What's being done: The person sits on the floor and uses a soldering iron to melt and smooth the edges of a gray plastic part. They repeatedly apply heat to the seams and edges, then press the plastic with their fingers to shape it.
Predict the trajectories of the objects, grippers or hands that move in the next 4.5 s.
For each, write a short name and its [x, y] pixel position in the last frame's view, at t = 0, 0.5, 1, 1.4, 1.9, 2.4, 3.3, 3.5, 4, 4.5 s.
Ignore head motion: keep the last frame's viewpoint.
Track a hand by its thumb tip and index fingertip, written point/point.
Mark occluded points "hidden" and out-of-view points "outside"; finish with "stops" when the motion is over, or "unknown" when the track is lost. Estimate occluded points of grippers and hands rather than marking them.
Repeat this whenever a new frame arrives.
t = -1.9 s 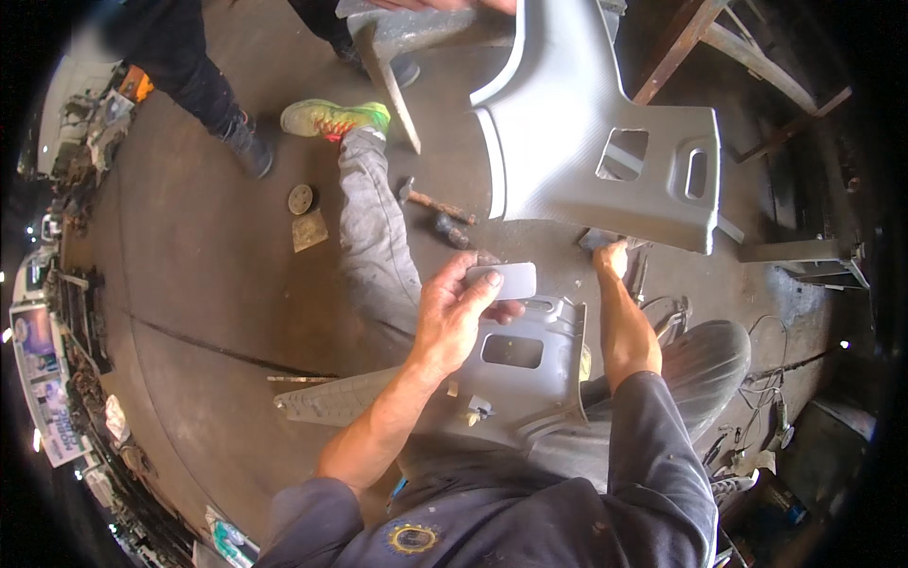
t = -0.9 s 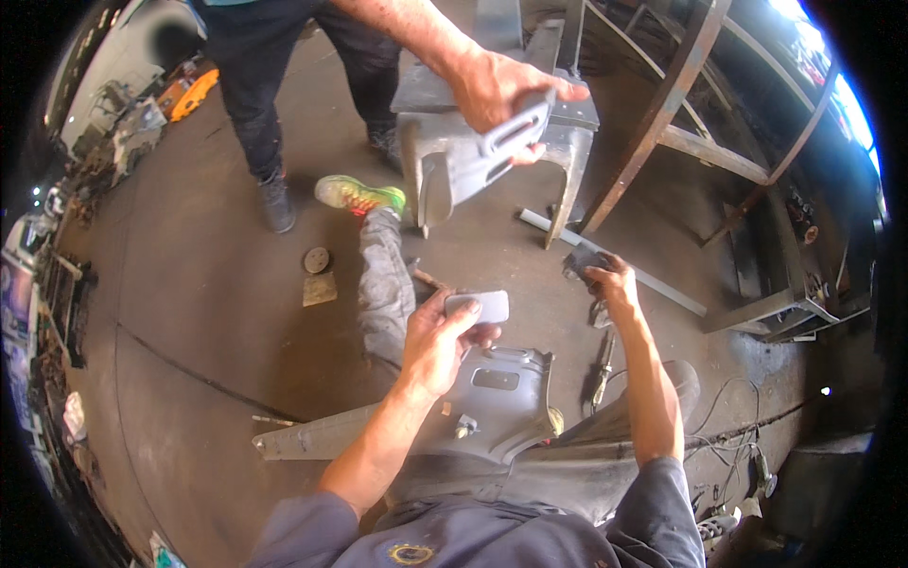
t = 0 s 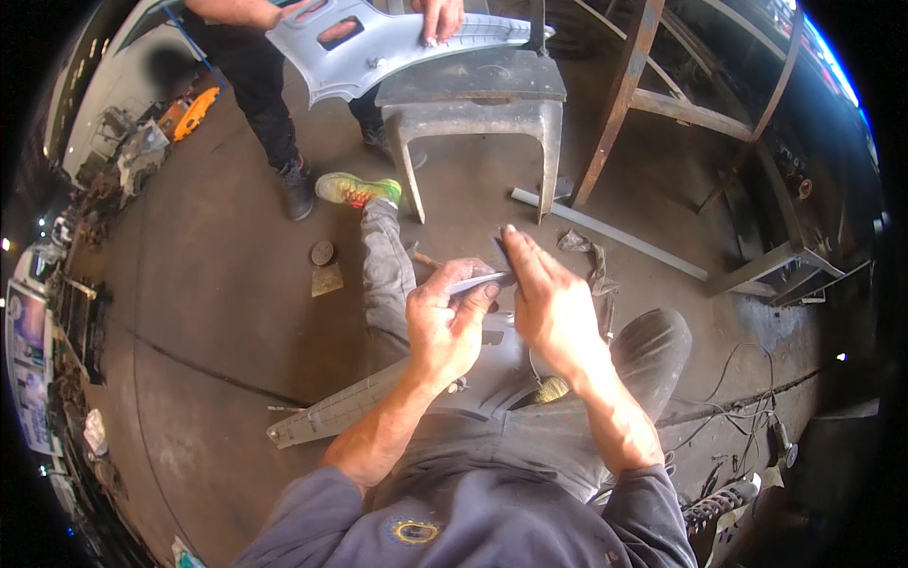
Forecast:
small gray rectangular plastic insert: [478, 283] [469, 282] [461, 275] [481, 284] [494, 290] [475, 286] [494, 301] [505, 295] [498, 288] [480, 299]
dark folded sandpaper: [505, 256] [554, 279] [490, 286] [519, 277] [523, 281] [503, 288] [575, 313] [535, 298] [524, 292] [514, 304]
left hand: [491, 283]/[490, 269] [475, 280]/[470, 272] [481, 278]/[479, 268] [490, 283]/[484, 276] [506, 296]/[510, 283] [493, 287]/[487, 281] [499, 294]/[495, 286] [511, 295]/[513, 279] [513, 290]/[513, 282] [499, 304]/[497, 296]
right hand: [522, 282]/[511, 233] [560, 307]/[554, 255] [506, 304]/[503, 249] [533, 293]/[524, 244] [540, 308]/[526, 259] [527, 315]/[508, 257] [572, 337]/[580, 297] [537, 314]/[534, 274] [525, 313]/[526, 270] [526, 329]/[512, 289]

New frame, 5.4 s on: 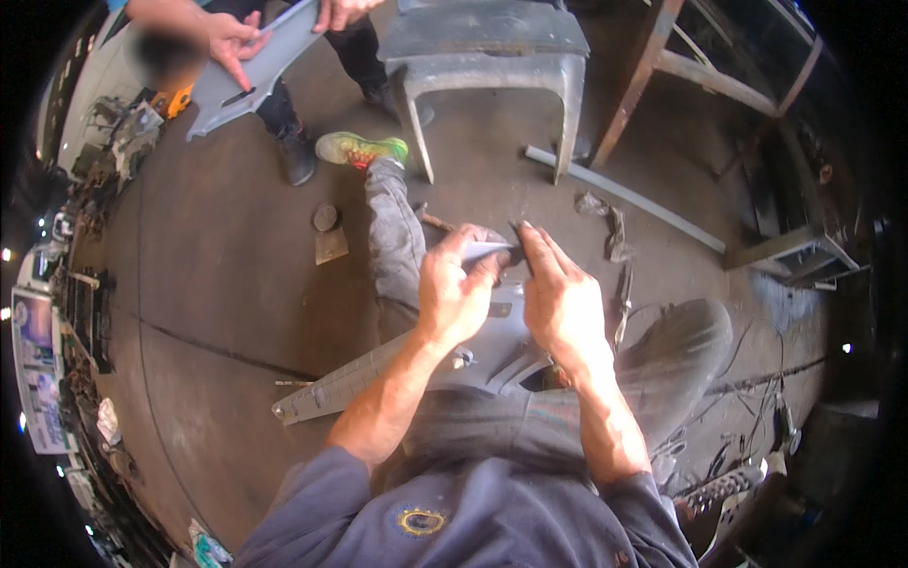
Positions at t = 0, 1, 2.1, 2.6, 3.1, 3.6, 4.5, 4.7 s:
small gray rectangular plastic insert: [487, 251] [511, 253] [588, 353] [568, 364] [565, 364] [564, 393] [555, 390] [552, 388]
long gray plastic pillar trim panel: [480, 349] [480, 349] [532, 367] [535, 371] [541, 371] [555, 386] [547, 388] [543, 388]
left hand: [500, 252]/[500, 244] [510, 250]/[510, 240] [530, 338]/[503, 304] [538, 347]/[516, 309] [542, 359]/[535, 317] [547, 383]/[547, 335] [535, 390]/[539, 341] [535, 390]/[536, 340]
right hand: [540, 273]/[530, 230] [513, 261]/[512, 255] [598, 361]/[603, 344] [574, 376]/[598, 363] [576, 388]/[600, 365] [590, 390]/[607, 358] [576, 396]/[582, 363] [572, 395]/[578, 362]

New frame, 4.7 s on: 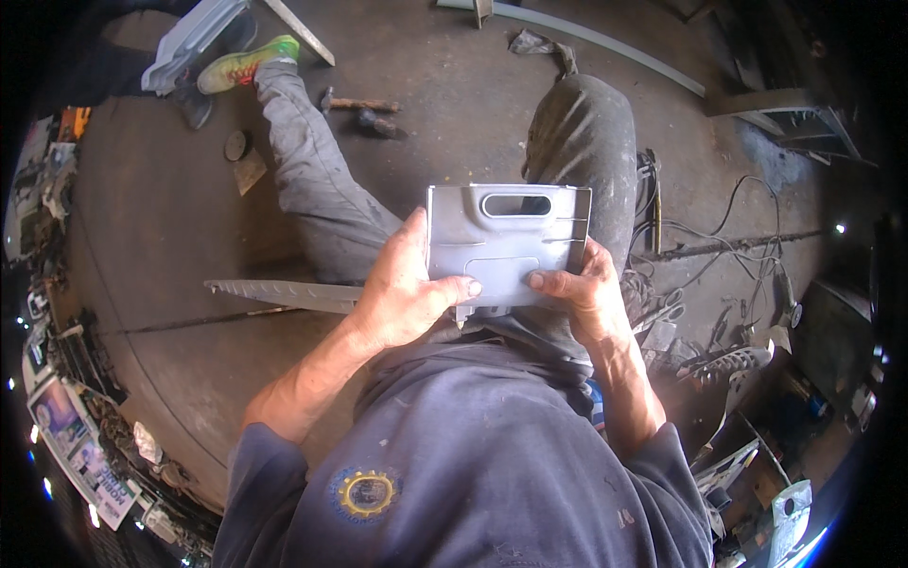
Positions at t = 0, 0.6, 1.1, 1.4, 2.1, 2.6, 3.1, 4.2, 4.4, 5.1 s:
small gray rectangular plastic insert: [502, 277] [494, 260] [492, 258] [486, 241] [488, 240] [486, 240] [488, 243] [493, 265] stops
long gray plastic pillar trim panel: [465, 302] [458, 290] [456, 290] [451, 277] [449, 279] [446, 278] [449, 281] [453, 293] [452, 294] [453, 286]
left hand: [477, 285]/[468, 217] [467, 267]/[461, 198] [464, 266]/[460, 204] [455, 251]/[462, 197] [456, 252]/[465, 198] [456, 257]/[465, 196] [459, 260]/[466, 201] [467, 255]/[473, 239] stops
right hand: [530, 283]/[534, 234] [518, 270]/[529, 217] [517, 265]/[533, 221] [523, 252]/[522, 212] [514, 250]/[524, 211] [517, 233]/[520, 209] [522, 234]/[523, 210] [519, 254]/[527, 222] [519, 257]/[527, 224] [516, 270]/[526, 223]

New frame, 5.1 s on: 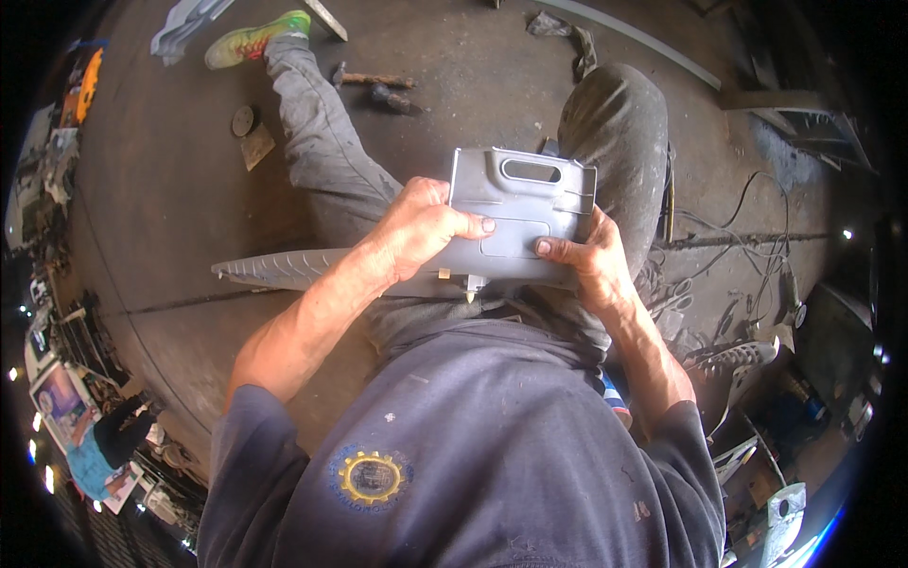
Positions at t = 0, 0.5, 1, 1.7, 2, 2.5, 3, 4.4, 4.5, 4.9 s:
left hand: [488, 231]/[492, 212] [492, 231]/[497, 212] [491, 228]/[494, 209] [494, 231]/[497, 210] [489, 244]/[498, 215] [488, 250]/[498, 218] [488, 241]/[500, 215] [485, 226]/[494, 212] stops
right hand: [535, 249]/[545, 203] [540, 258]/[545, 211] [549, 264]/[547, 206] [545, 256]/[555, 206] [544, 254]/[553, 203] [542, 254]/[554, 205] [542, 250]/[553, 201] [491, 343]/[507, 275] stops

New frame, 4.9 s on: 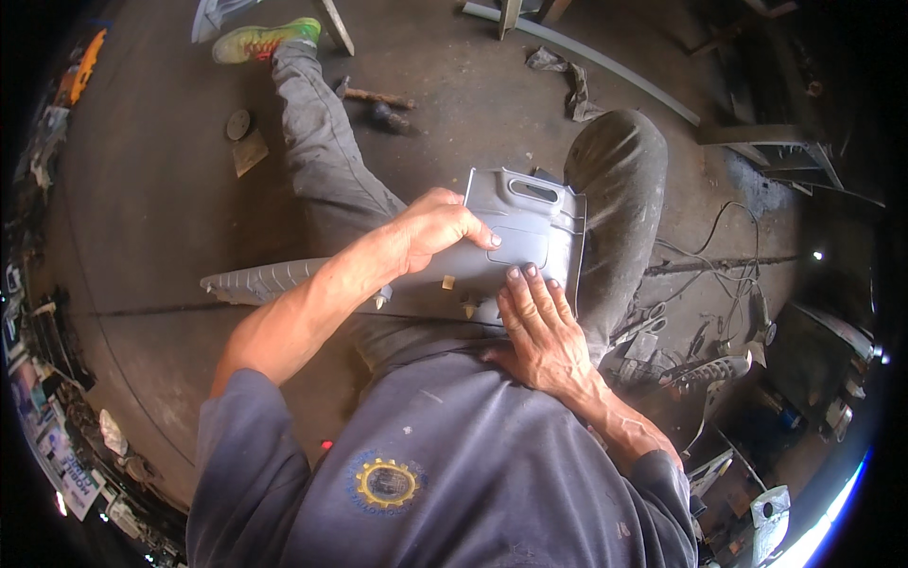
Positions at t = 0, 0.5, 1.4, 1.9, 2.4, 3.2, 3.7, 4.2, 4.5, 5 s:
small gray rectangular plastic insert: [518, 248] [521, 265] [538, 250] [529, 261] [523, 258] [516, 242] stops
left hand: [493, 241]/[497, 232] [495, 265]/[504, 244] [491, 255]/[496, 239] [498, 250]/[502, 236] [496, 255]/[502, 237] [496, 238]/[501, 224] stops
right hand: [490, 355]/[505, 290] [494, 329]/[526, 253] [545, 261]/[567, 222] [536, 287]/[561, 235] [539, 287]/[560, 245] [536, 294]/[535, 265] [528, 299]/[521, 261] [512, 297]/[508, 259] stops

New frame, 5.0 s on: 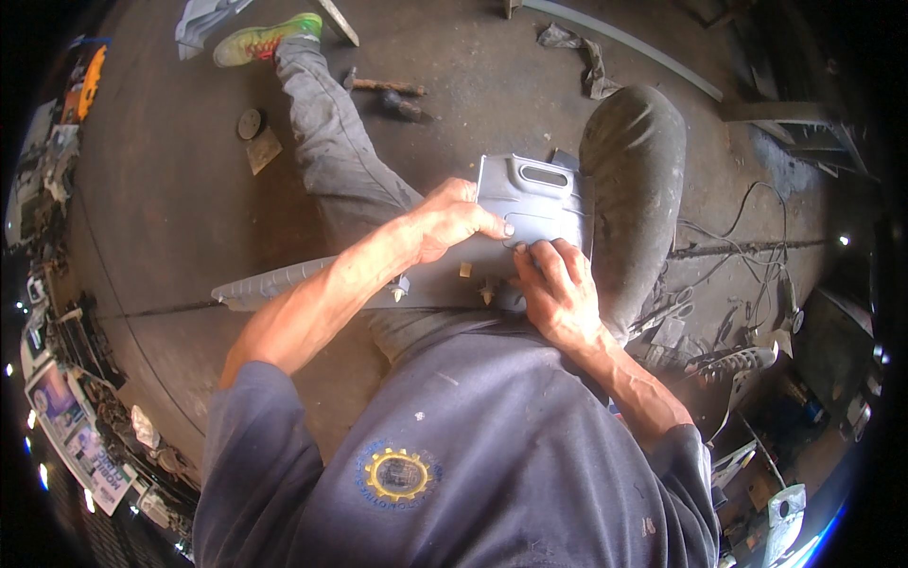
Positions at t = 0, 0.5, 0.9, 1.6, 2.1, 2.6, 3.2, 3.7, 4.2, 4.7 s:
small gray rectangular plastic insert: [532, 231] [531, 232] [532, 234] [538, 267] [532, 253] [535, 254] [532, 249] stops
long gray plastic pillar trim panel: [490, 263] [490, 262] [489, 263] [495, 287] [491, 276] [493, 277] [490, 275] [491, 277] [495, 274] [490, 269]
left hand: [508, 229]/[516, 216] [511, 229]/[514, 219] [508, 230]/[513, 221] [506, 270]/[514, 251] [508, 251]/[514, 233] [510, 255]/[515, 235] [506, 258]/[513, 228] [509, 266]/[507, 214] [505, 254]/[502, 204] [503, 246]/[510, 217]
right hand: [524, 285]/[519, 250] [524, 286]/[536, 239] [574, 259]/[630, 210] [561, 277]/[560, 247] [565, 261]/[553, 239] [558, 270]/[550, 236] [549, 276]/[549, 236] [549, 270]/[552, 232] [548, 268]/[551, 229] [560, 265]/[554, 227]

